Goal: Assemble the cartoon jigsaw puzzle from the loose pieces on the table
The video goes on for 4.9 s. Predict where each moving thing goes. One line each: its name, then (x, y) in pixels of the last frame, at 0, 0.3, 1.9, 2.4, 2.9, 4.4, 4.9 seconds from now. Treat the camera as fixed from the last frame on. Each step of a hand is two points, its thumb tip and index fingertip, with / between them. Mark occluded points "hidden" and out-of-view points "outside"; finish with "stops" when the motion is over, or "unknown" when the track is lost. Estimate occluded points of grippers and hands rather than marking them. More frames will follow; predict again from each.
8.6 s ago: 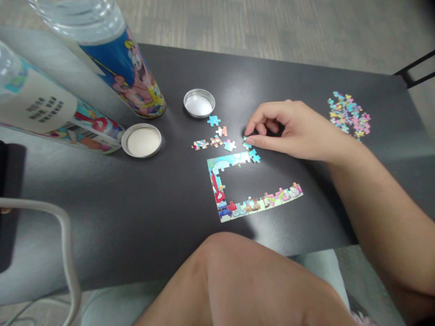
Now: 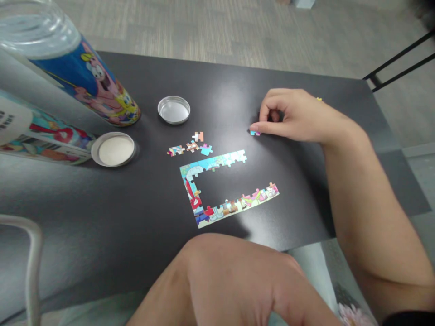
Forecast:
blue corner puzzle piece: (254, 132) (255, 131) hidden hidden (262, 141) stops
blue puzzle piece with pink tab: (207, 150) (207, 150) (202, 150) (224, 137) (238, 141) (248, 152) (246, 154)
right hand: (246, 136)/(263, 131) (250, 144)/(254, 133) (227, 146)/(206, 153) (229, 143)/(215, 134) (235, 134)/(233, 129) (244, 158)/(246, 152) (245, 159)/(242, 147)

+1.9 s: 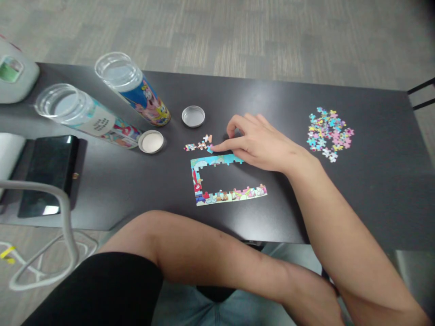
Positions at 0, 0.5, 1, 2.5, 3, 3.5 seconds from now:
blue puzzle piece with pink tab: (210, 149) (229, 139) (241, 144) (247, 155) (245, 156) (247, 152)
right hand: (230, 148)/(213, 151) (232, 145)/(223, 136) (238, 138)/(239, 133) (241, 159)/(245, 155) (243, 161)/(243, 150) (257, 157)/(262, 146)

